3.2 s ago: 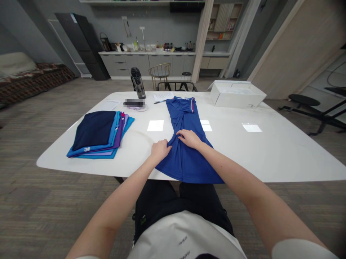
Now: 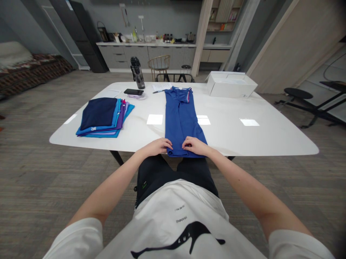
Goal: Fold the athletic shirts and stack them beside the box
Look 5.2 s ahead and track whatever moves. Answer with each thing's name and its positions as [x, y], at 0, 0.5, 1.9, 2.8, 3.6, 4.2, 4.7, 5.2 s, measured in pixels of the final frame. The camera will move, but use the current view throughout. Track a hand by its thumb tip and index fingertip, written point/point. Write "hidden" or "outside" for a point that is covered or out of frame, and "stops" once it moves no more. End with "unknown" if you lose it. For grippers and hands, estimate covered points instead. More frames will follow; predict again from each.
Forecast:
royal blue polo shirt: [182, 121] [183, 121] [183, 108] [181, 104] [180, 104] [180, 105] [181, 103] [180, 100]
left hand: [168, 150]/[173, 151] [170, 147]/[173, 150] [175, 105]/[174, 106] [174, 92]/[174, 91] [173, 87]/[173, 82] [179, 93]/[178, 90] [180, 96]/[179, 96] [180, 101]/[179, 99]
right hand: [184, 148]/[183, 149] [202, 143]/[198, 145] [195, 106]/[194, 110] [191, 92]/[190, 93] [188, 88]/[189, 86] [180, 92]/[180, 90] [182, 96]/[183, 93] [182, 100]/[184, 98]

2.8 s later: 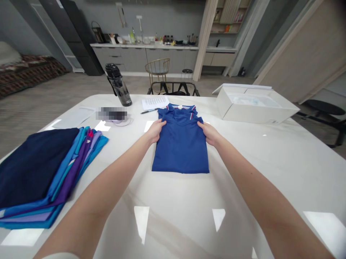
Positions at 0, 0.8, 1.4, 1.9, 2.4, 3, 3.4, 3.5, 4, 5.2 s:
royal blue polo shirt: [181, 140] [179, 129] [179, 131] [180, 130] [178, 130] [179, 136] [179, 137] [179, 138] [179, 138] [193, 179]
left hand: [168, 121]/[170, 119] [169, 109]/[169, 101] [178, 116]/[176, 111] [178, 123]/[178, 121] [178, 134]/[177, 128] [180, 153]/[175, 140] [179, 156]/[173, 144] [180, 157]/[173, 144] [167, 159]/[170, 154] [178, 174]/[180, 167]
right hand: [197, 121]/[194, 122] [191, 108]/[193, 104] [179, 114]/[179, 110] [182, 121]/[184, 116] [182, 131]/[185, 125] [182, 153]/[185, 142] [184, 157]/[186, 145] [184, 157]/[186, 145] [194, 158]/[192, 153] [212, 168]/[212, 162]

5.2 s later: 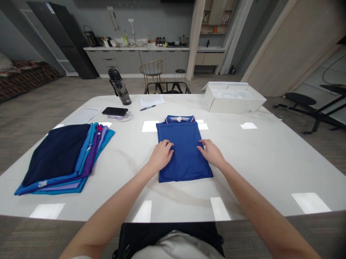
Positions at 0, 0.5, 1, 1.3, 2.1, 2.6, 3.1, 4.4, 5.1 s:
royal blue polo shirt: [183, 149] [183, 148] [201, 145] [232, 147] [262, 148] [268, 148] stops
navy T-shirt with patterned shoulders: [57, 152] [57, 152] [57, 152] [57, 152] [57, 152] [57, 152] [57, 152] [110, 135] [161, 139]
right hand: [198, 146]/[199, 143] [196, 142]/[201, 143] [220, 140]/[222, 142] [254, 142]/[254, 144] [286, 143]/[291, 141] [211, 137]/[210, 136] [136, 146]/[134, 144] [162, 141]/[163, 141] [188, 135]/[185, 132]

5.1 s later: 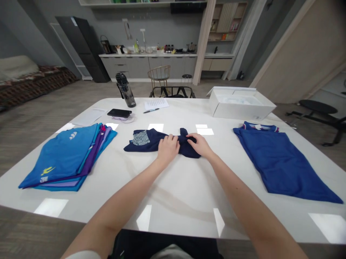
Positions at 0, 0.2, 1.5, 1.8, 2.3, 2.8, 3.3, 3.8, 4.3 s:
navy T-shirt with patterned shoulders: [162, 142] [164, 142] [177, 155] [178, 155] [180, 156] [176, 152] [176, 153] [185, 143] [183, 142]
left hand: [179, 144]/[178, 142] [169, 144]/[161, 138] [182, 134]/[184, 128] [181, 134]/[185, 127] [181, 129]/[182, 121] [149, 119]/[146, 115] [165, 126]/[162, 122] unknown
right hand: [189, 140]/[186, 137] [185, 143]/[183, 138] [180, 147]/[180, 149] [188, 129]/[188, 129] [186, 126]/[186, 127] [175, 128]/[173, 125] [174, 125]/[174, 125] [209, 124]/[211, 125] [190, 126]/[192, 122]

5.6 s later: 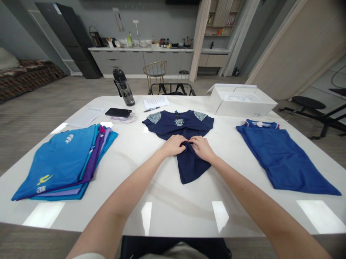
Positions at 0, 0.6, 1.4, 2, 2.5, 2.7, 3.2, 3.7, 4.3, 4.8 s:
navy T-shirt with patterned shoulders: [184, 138] [180, 141] [180, 148] [183, 158] [182, 161] stops
left hand: [183, 145]/[188, 142] [162, 160]/[169, 156] [175, 184]/[181, 180] [170, 190]/[162, 191] [161, 198]/[155, 193] [149, 195]/[144, 192] [173, 195]/[172, 175] [177, 157]/[174, 145] [167, 133]/[161, 126] [175, 132]/[171, 125]
right hand: [192, 145]/[188, 143] [201, 151]/[197, 149] [190, 173]/[182, 171] [224, 192]/[221, 192] [214, 196]/[217, 197] [224, 193]/[230, 197] [199, 187]/[197, 171] [187, 161]/[187, 150] [193, 136]/[195, 130] [197, 125]/[198, 125]

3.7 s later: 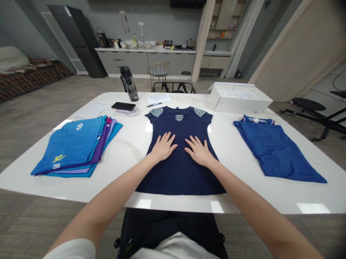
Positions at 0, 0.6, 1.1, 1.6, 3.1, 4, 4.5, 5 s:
left hand: [176, 145]/[174, 135] [168, 125]/[163, 118] [175, 124]/[172, 118] [177, 118]/[175, 117] [186, 103]/[189, 107] [182, 111]/[180, 112] [177, 117]/[176, 111] [181, 119]/[181, 116]
right hand: [185, 148]/[186, 140] [192, 128]/[194, 123] [196, 119]/[197, 119] [205, 114]/[205, 114] [193, 105]/[194, 109] [187, 108]/[187, 108] [184, 112]/[186, 109] [185, 131]/[184, 127]

